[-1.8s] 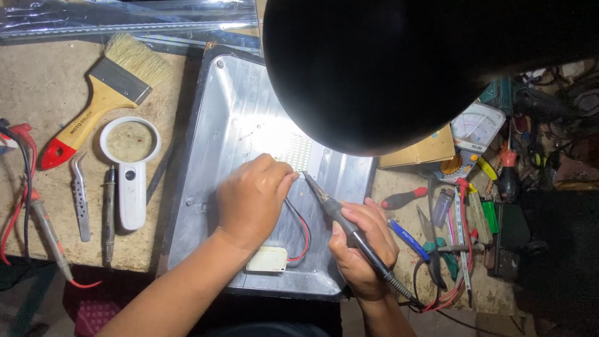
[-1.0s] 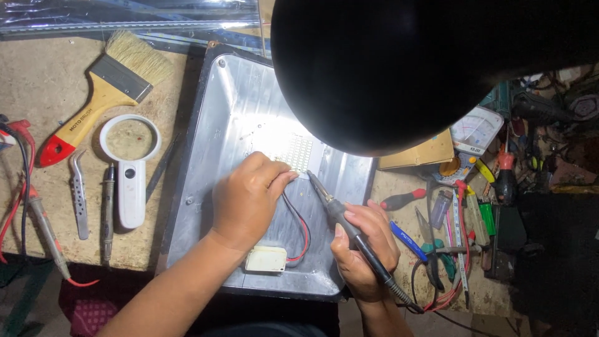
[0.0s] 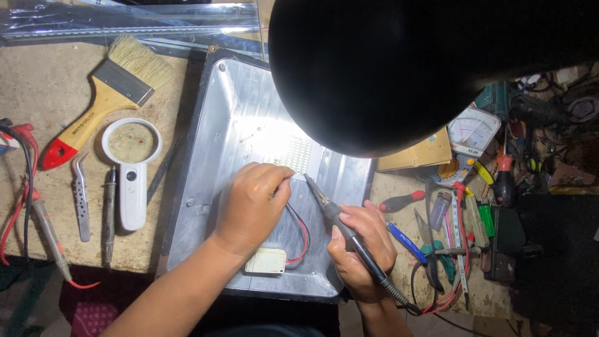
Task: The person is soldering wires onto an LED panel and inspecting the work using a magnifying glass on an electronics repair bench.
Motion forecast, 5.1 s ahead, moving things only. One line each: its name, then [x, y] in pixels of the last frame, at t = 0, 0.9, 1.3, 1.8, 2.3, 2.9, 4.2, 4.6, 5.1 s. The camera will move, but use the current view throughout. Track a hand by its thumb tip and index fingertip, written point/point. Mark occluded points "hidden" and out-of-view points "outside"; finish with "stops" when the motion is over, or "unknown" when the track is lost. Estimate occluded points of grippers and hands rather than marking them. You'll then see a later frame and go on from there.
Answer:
soldering iron: [353, 239] [350, 238] [347, 240] [355, 236] [356, 233] [366, 220] [372, 216] [376, 213] [375, 209]
short piece of solder wire: [299, 173] [299, 174] [299, 174] [241, 211] [238, 218] stops
left hand: [282, 178]/[290, 175] [286, 178]/[295, 176] [286, 178]/[294, 176] [226, 216]/[236, 215] [223, 224]/[233, 222] stops
right hand: [339, 228]/[342, 219] [336, 228]/[340, 218] [332, 230]/[335, 221] [340, 227]/[342, 216] [341, 226]/[343, 216] [348, 215]/[349, 202] [354, 213]/[355, 199] [356, 209]/[356, 195] [355, 208]/[355, 192]

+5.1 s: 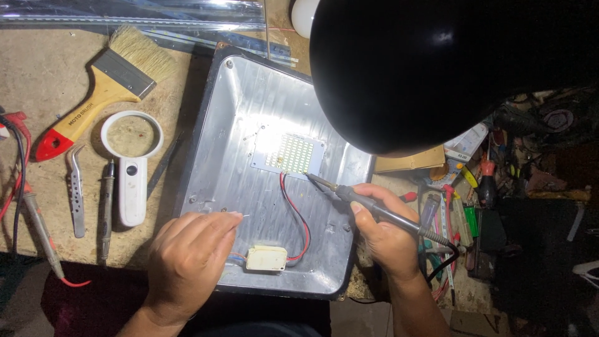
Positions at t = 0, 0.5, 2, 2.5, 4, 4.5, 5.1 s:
soldering iron: [374, 208] [382, 210] [509, 325] [467, 273] [368, 215] [367, 214] [364, 219]
short piece of solder wire: [244, 215] [244, 215] [245, 204] [277, 194] [299, 175] stops
left hand: [225, 221]/[239, 221] [226, 220]/[238, 220] [236, 210]/[238, 204] [266, 200]/[270, 196] [288, 179]/[291, 178] stops
right hand: [356, 206]/[355, 191] [372, 212]/[370, 201] [495, 308]/[499, 301] [462, 271]/[446, 255] [350, 207]/[353, 201] [348, 208]/[353, 200] [345, 214]/[350, 203]

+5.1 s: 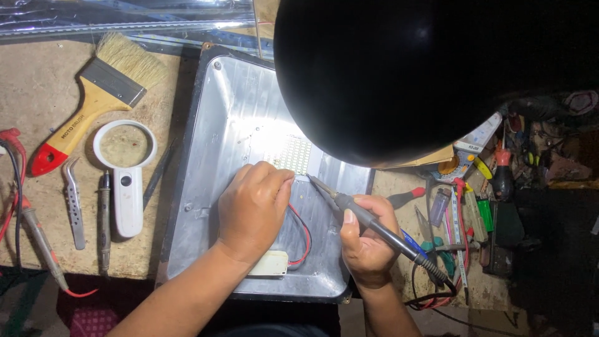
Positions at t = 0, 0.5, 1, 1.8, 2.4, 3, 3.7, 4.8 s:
curved metal tweezers: [74, 204] [74, 204] [74, 204] [74, 204] [74, 204] [74, 204] [74, 204] [37, 192]
short piece of solder wire: [299, 175] [300, 175] [300, 174] [241, 200] hidden hidden hidden hidden
left hand: [286, 180]/[290, 177] [289, 179]/[292, 179] [288, 179]/[291, 179] [226, 204]/[233, 198] [213, 222]/[222, 219] [216, 223]/[221, 219] [218, 223]/[222, 219] [44, 212]/[28, 193]

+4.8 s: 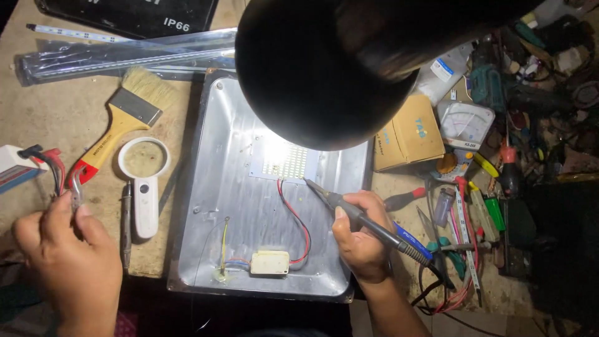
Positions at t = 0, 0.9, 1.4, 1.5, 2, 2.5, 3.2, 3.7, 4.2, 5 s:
curved metal tweezers: [75, 198] [275, 179] stops
left hand: [80, 215]/[69, 199] [259, 184]/[280, 176] [257, 183]/[279, 175] [257, 184]/[280, 176] [260, 184]/[282, 175] [259, 182]/[282, 176] [257, 182]/[281, 175] stops

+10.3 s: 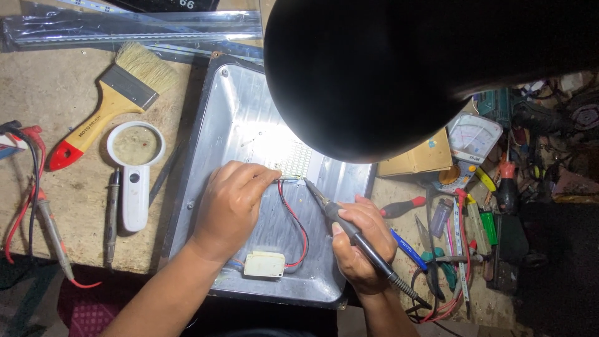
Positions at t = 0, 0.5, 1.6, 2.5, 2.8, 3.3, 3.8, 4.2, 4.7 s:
soldering iron: [356, 237] [356, 235] [358, 234] [362, 231] [363, 229] [365, 223] [384, 224] outside outside
curved metal tweezers: [272, 178] [272, 178] [273, 178] [273, 178] [274, 179] [272, 177] [271, 174] [263, 164] [251, 185]
left hand: [254, 181]/[278, 174] [255, 180]/[279, 174] [252, 182]/[279, 175] [255, 181]/[279, 175] [259, 183]/[281, 177] [255, 179]/[278, 174] [253, 175]/[275, 170] [255, 165]/[266, 160] [243, 186]/[254, 182]
right hand: [340, 227]/[339, 217] [339, 226]/[340, 215] [342, 226]/[341, 215] [345, 223]/[345, 211] [345, 222]/[348, 209] [346, 218]/[350, 206] [371, 219]/[368, 210] outside [533, 336]/[539, 326]

